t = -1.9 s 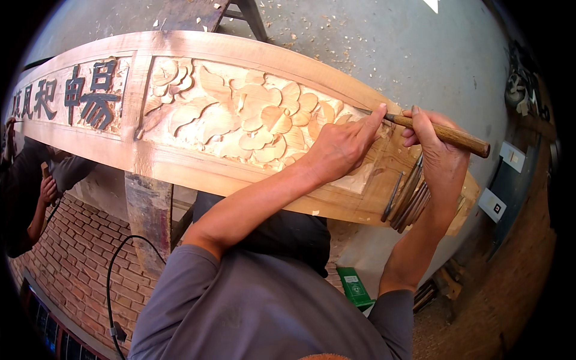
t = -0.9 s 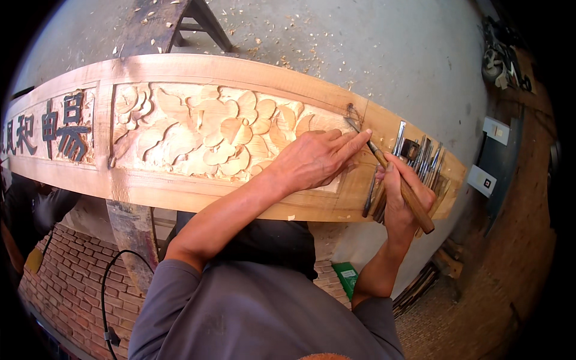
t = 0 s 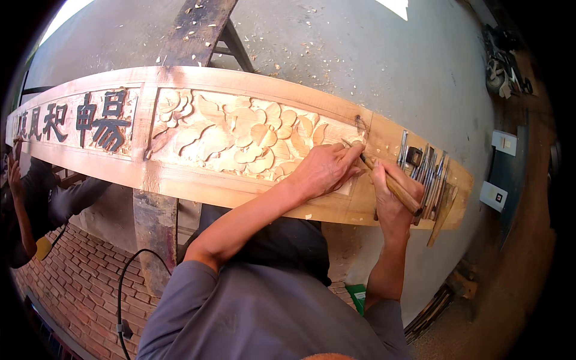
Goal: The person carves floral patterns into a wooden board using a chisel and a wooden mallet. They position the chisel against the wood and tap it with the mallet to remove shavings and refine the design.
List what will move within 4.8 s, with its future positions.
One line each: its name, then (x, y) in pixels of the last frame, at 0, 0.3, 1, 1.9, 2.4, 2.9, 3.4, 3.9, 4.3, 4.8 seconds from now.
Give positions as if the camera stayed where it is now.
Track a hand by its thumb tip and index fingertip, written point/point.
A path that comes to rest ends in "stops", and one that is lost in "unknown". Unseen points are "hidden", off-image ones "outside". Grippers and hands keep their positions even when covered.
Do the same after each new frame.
wood-handled flat carving chisel: (380, 174) (334, 226) (293, 266) (280, 256) (280, 254) (296, 257) (319, 286) (259, 216) (256, 223) (261, 214)
left hand: (354, 169)/(361, 143) (311, 196)/(325, 186) (227, 219)/(223, 219) (264, 234)/(260, 231) (263, 233)/(259, 231) (269, 236)/(264, 232) (294, 240)/(300, 233) (260, 258)/(268, 219) (216, 285)/(238, 229) (181, 240)/(229, 207)
right hand: (379, 166)/(381, 162) (329, 234)/(338, 221) (292, 267)/(292, 258) (277, 258)/(279, 247) (277, 255)/(279, 245) (294, 260)/(292, 249) (296, 287)/(313, 270) (226, 233)/(248, 217) (228, 252)/(247, 238) (232, 244)/(248, 224)

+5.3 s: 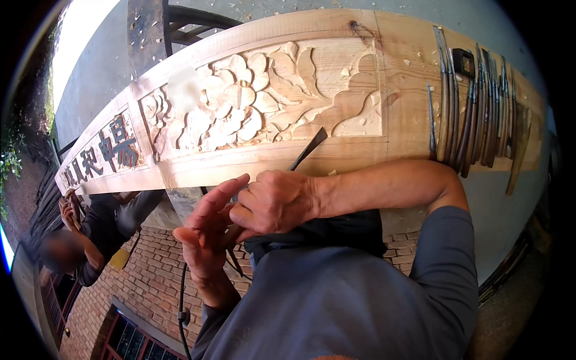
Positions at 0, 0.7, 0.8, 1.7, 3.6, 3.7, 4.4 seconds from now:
wood-handled flat carving chisel: (273, 192) (257, 188) (266, 189) (283, 190) (281, 187) (281, 187) (287, 191)
left hand: (166, 232)/(230, 180) (164, 275)/(183, 184) (189, 252)/(214, 177) (233, 208)/(260, 179) (253, 262)/(244, 219) (253, 261)/(245, 219) (269, 256)/(251, 222)
right hand: (242, 238)/(250, 212) (233, 232)/(242, 210) (242, 226)/(255, 205) (273, 202)/(265, 180) (259, 219)/(276, 202) (259, 219)/(276, 202) (264, 227)/(277, 206)

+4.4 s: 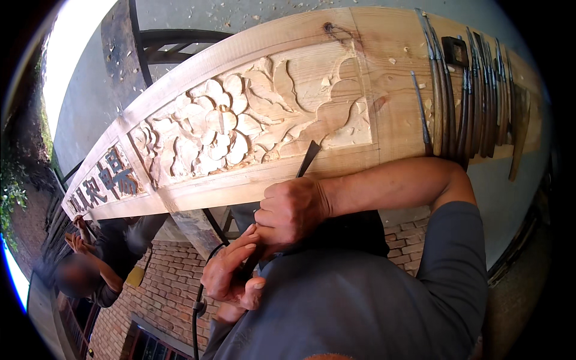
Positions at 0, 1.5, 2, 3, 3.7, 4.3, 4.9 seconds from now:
wood-handled flat carving chisel: (281, 210) (278, 213) (275, 204) (271, 181) (289, 189) (291, 190) (297, 182)
left hand: (268, 277)/(249, 245) (246, 290)/(248, 242) (240, 270)/(240, 231) (219, 235)/(226, 193) (233, 256)/(245, 216) (210, 304)/(231, 220) (230, 292)/(245, 194)
right hand: (264, 245)/(273, 225) (267, 255)/(272, 228) (261, 241)/(267, 218) (241, 209)/(263, 187) (267, 232)/(280, 201) (262, 215)/(287, 200) (263, 195)/(288, 188)

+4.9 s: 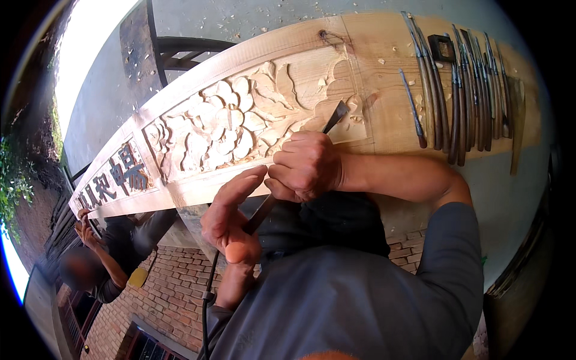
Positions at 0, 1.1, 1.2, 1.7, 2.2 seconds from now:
left hand: (227, 267)/(248, 181) (329, 258)/(283, 195) (331, 254)/(286, 195) (329, 251)/(288, 201) (325, 242)/(286, 200)
right hand: (265, 184)/(289, 177) (269, 201)/(282, 181) stops

